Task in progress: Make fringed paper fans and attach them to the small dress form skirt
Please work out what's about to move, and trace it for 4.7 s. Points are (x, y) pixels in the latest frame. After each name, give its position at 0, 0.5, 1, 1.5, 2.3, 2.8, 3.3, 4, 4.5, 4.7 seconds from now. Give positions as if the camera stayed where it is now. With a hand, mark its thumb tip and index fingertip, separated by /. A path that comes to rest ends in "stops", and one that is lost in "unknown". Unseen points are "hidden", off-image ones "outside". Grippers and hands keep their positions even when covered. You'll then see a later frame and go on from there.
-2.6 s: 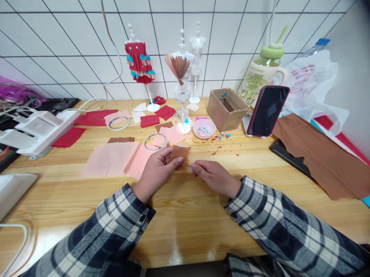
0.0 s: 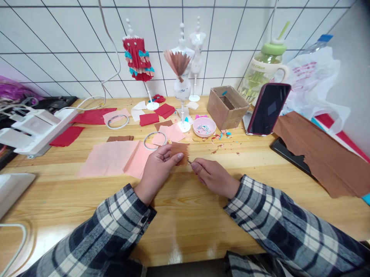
small brown fringed paper: (180, 152) (179, 151) (181, 155) (182, 156) (184, 158) (184, 158) (183, 158) (179, 153) stops
left hand: (185, 154)/(183, 148) (184, 154)/(182, 149) (185, 156)/(185, 156) (185, 156)/(185, 157) (187, 158)/(187, 156) (187, 158)/(187, 157) (187, 158)/(188, 157) (186, 156)/(184, 150) stops
right hand: (191, 163)/(198, 176) (192, 162)/(194, 174) (191, 162)/(189, 176) (191, 164)/(189, 176) (189, 166)/(190, 179) (190, 165)/(191, 178) (190, 166)/(191, 179) (192, 161)/(190, 172) stops

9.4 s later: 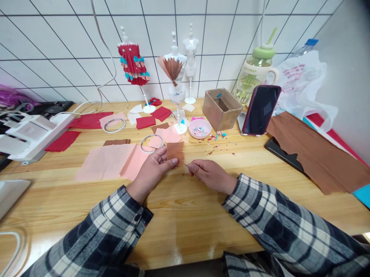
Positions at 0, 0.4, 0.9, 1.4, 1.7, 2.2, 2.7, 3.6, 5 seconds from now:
left hand: (180, 161)/(181, 146) (182, 163)/(183, 149) (183, 165)/(185, 153) (183, 166)/(185, 155) (183, 167)/(186, 155) (181, 163)/(182, 148) (182, 163)/(183, 148) stops

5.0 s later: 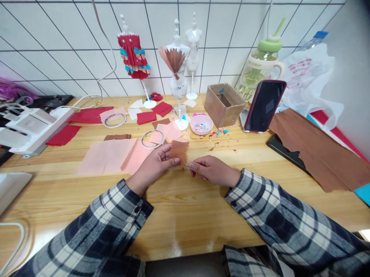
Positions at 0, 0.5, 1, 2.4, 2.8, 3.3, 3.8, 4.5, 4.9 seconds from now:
small brown fringed paper: (179, 152) (175, 146) (176, 147) (149, 130) (188, 160) (182, 170) (177, 169) stops
small pink paper piece: (182, 140) (182, 140) (182, 140) (182, 140) (182, 140) (182, 140) (182, 140) (191, 157) (185, 155)
small black thread snips: (188, 165) (186, 162) (187, 161) (207, 140) (215, 145) (193, 151) (205, 145) (200, 148) (207, 136)
left hand: (183, 160)/(185, 146) (183, 158)/(182, 140) (183, 159)/(183, 142) (158, 145)/(149, 129) (190, 172)/(184, 150) (171, 183)/(175, 174) (186, 156)/(175, 155) (193, 162)/(191, 165) (188, 159)/(187, 162)
right hand: (187, 165)/(193, 177) (189, 163)/(191, 172) (189, 162)/(191, 173) (209, 146)/(202, 147) (217, 148)/(209, 143) (197, 154)/(193, 141) (204, 147)/(201, 141) (192, 151)/(194, 150) (207, 140)/(201, 141)

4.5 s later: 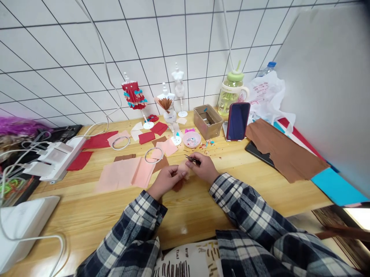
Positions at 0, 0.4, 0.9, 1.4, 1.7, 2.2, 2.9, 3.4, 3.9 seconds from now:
small pink paper piece: (184, 170) (179, 169) (173, 166) (175, 162) (176, 163) (175, 163) (174, 164) (177, 165) (177, 166)
small black thread snips: (192, 160) (197, 150) (185, 168) (185, 170) stops
left hand: (188, 172)/(187, 174) (183, 171)/(183, 172) (176, 167)/(176, 163) (179, 168)/(177, 166) (179, 168)/(178, 165) (180, 168)/(178, 166) (178, 166)/(178, 166) (181, 168)/(180, 168) (181, 169)/(180, 169)
right hand: (186, 164)/(188, 162) (196, 154)/(193, 154) (185, 170)/(187, 175) (185, 171)/(187, 179) (184, 171)/(189, 178) (184, 172)/(190, 179) (185, 171)/(191, 179) (185, 171)/(188, 182) (185, 172)/(189, 182)

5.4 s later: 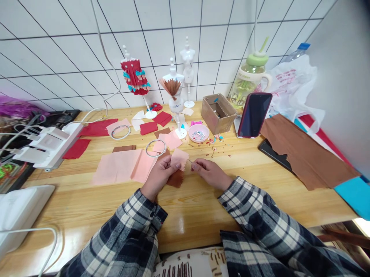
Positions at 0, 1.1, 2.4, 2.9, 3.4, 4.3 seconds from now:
small pink paper piece: (180, 158) (185, 165) (177, 158) (177, 157) (179, 158) (181, 161)
small black thread snips: (191, 162) (202, 160) (202, 159) (202, 160) (191, 166) (190, 167)
left hand: (183, 165)/(182, 160) (187, 166)/(185, 170) (183, 164)/(184, 157) (183, 164)/(185, 157) (186, 168)/(186, 161) (186, 170)/(186, 164)
right hand: (190, 165)/(191, 171) (193, 165)/(192, 164) (195, 162)/(191, 160) (194, 160)/(192, 164) (189, 167)/(193, 177) (190, 166)/(194, 177)

